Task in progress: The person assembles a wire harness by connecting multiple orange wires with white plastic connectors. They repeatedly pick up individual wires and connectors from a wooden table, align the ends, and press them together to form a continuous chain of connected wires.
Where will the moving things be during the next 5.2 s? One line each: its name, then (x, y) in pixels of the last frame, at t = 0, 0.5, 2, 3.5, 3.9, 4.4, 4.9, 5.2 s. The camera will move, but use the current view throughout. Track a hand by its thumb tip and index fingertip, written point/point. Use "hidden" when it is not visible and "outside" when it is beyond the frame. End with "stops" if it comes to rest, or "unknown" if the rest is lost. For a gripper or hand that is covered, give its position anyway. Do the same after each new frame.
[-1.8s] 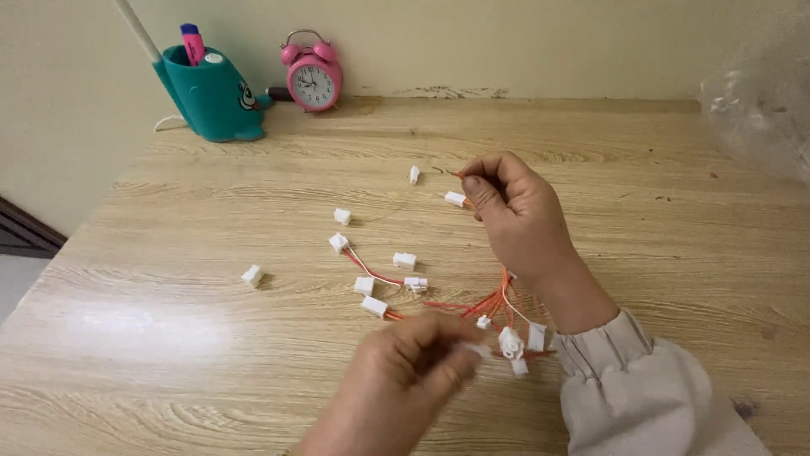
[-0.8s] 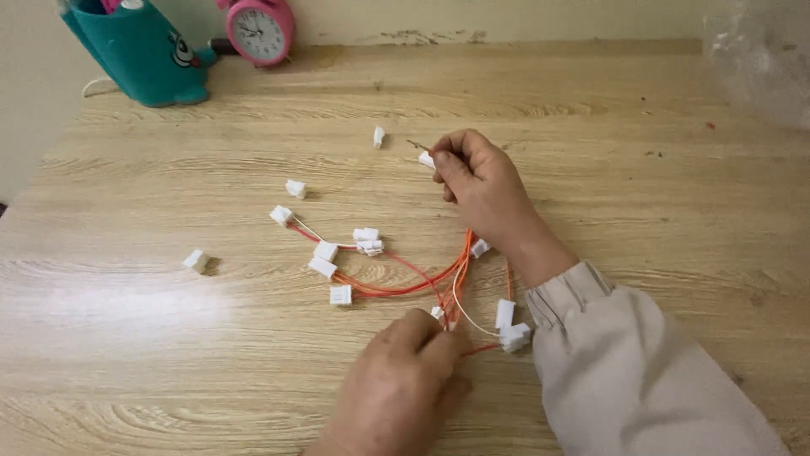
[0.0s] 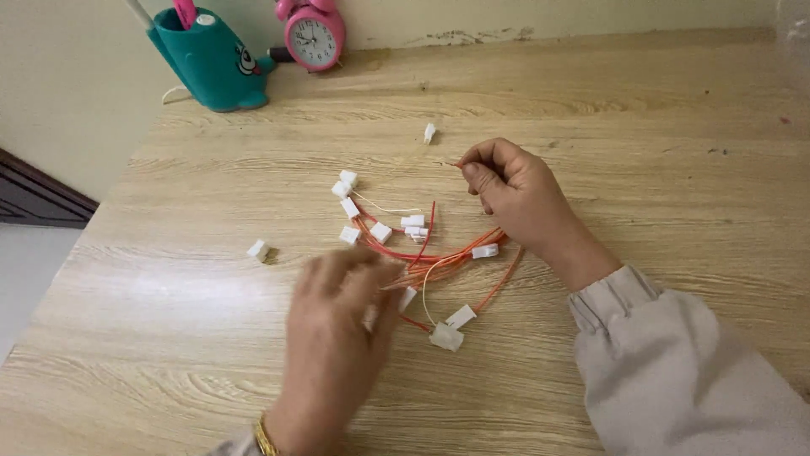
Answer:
orange wire harness with white connectors: (430, 263) (434, 257) (413, 273) stops
left hand: (409, 290)/(405, 270) (456, 302)/(446, 300) (370, 195)/(383, 169) (379, 194)/(387, 177) (373, 192)/(376, 177) (380, 197)/(381, 180) (392, 203)/(393, 185) (394, 200)/(396, 187)
right hand: (467, 170)/(462, 171) (469, 170)/(463, 170) (429, 187)/(431, 192) (418, 191)/(423, 196) (422, 193)/(430, 201) (420, 196)/(425, 207) stops

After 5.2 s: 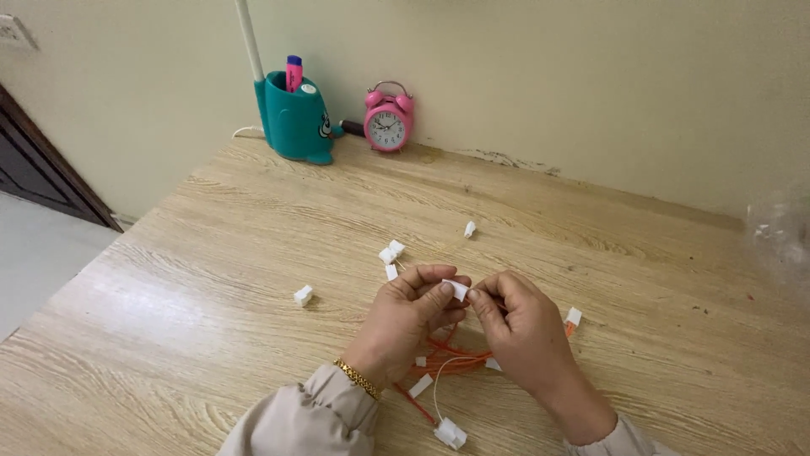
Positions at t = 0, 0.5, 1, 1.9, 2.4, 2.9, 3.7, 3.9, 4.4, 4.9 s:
orange wire harness with white connectors: (453, 360) (461, 358) (454, 362) (463, 360) (467, 353) (462, 342) (446, 336) (451, 333) (467, 335) (457, 338)
left hand: (450, 288)/(452, 277) (426, 275)/(426, 254) (402, 262)/(408, 248) (435, 347)/(421, 349) (436, 343)/(426, 346) (435, 324)/(427, 320) (417, 308)/(417, 281) (414, 298)/(415, 275) (449, 312)/(448, 303) (441, 276)/(444, 255)
right hand: (475, 295)/(478, 306) (520, 267)/(515, 268) (503, 363)/(494, 362) (516, 365)/(514, 369) (516, 366)/(512, 366) (499, 363)/(503, 351) (463, 329)/(464, 325) (481, 305)/(477, 307) (495, 300)/(485, 295) (494, 291)/(487, 289)

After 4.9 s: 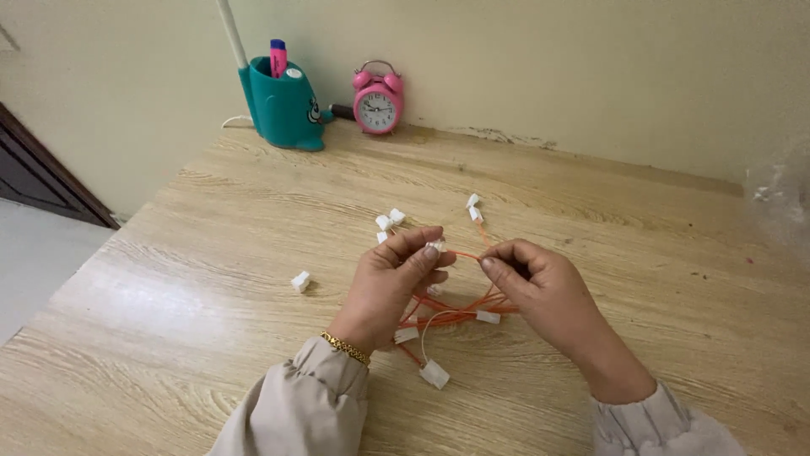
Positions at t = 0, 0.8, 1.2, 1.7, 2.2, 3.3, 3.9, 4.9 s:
left hand: (435, 252)/(438, 231) (447, 262)/(445, 238) (450, 267)/(439, 242) (462, 277)/(455, 252) (467, 277)/(455, 253) (454, 267)/(452, 249) (451, 262)/(450, 246) (463, 271)/(458, 256)
right hand: (488, 263)/(481, 262) (492, 263)/(488, 260) (487, 268)/(491, 269) (477, 276)/(484, 284) (480, 276)/(488, 283) (473, 270)/(479, 271) (485, 272)/(490, 271) (476, 270)/(481, 270)

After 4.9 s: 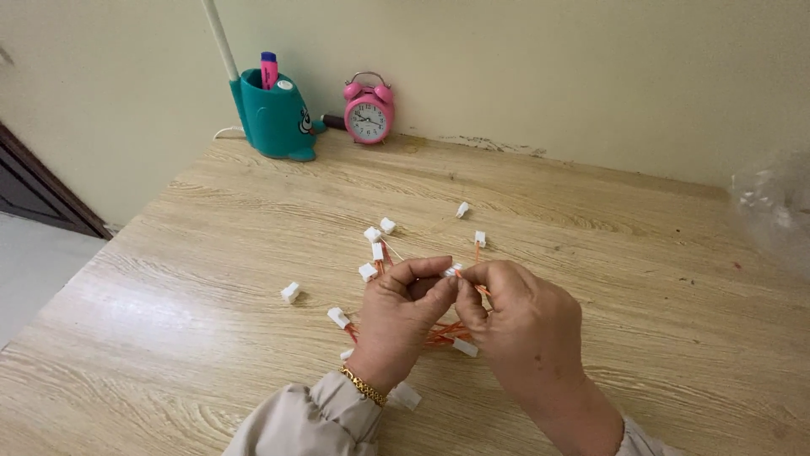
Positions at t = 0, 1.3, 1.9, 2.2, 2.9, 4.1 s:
orange wire harness with white connectors: (443, 334) (448, 335) (457, 321) (464, 316) (461, 317) (455, 292)
left hand: (456, 281)/(450, 266) (451, 281)/(445, 265) (412, 265)/(409, 233) (405, 263)/(407, 235) (406, 264)/(416, 246) (417, 265)/(422, 242)
right hand: (467, 281)/(473, 281) (463, 283)/(471, 281) (499, 269)/(502, 267) (509, 264)/(524, 245) (448, 392)/(474, 376) (544, 283)/(534, 276)

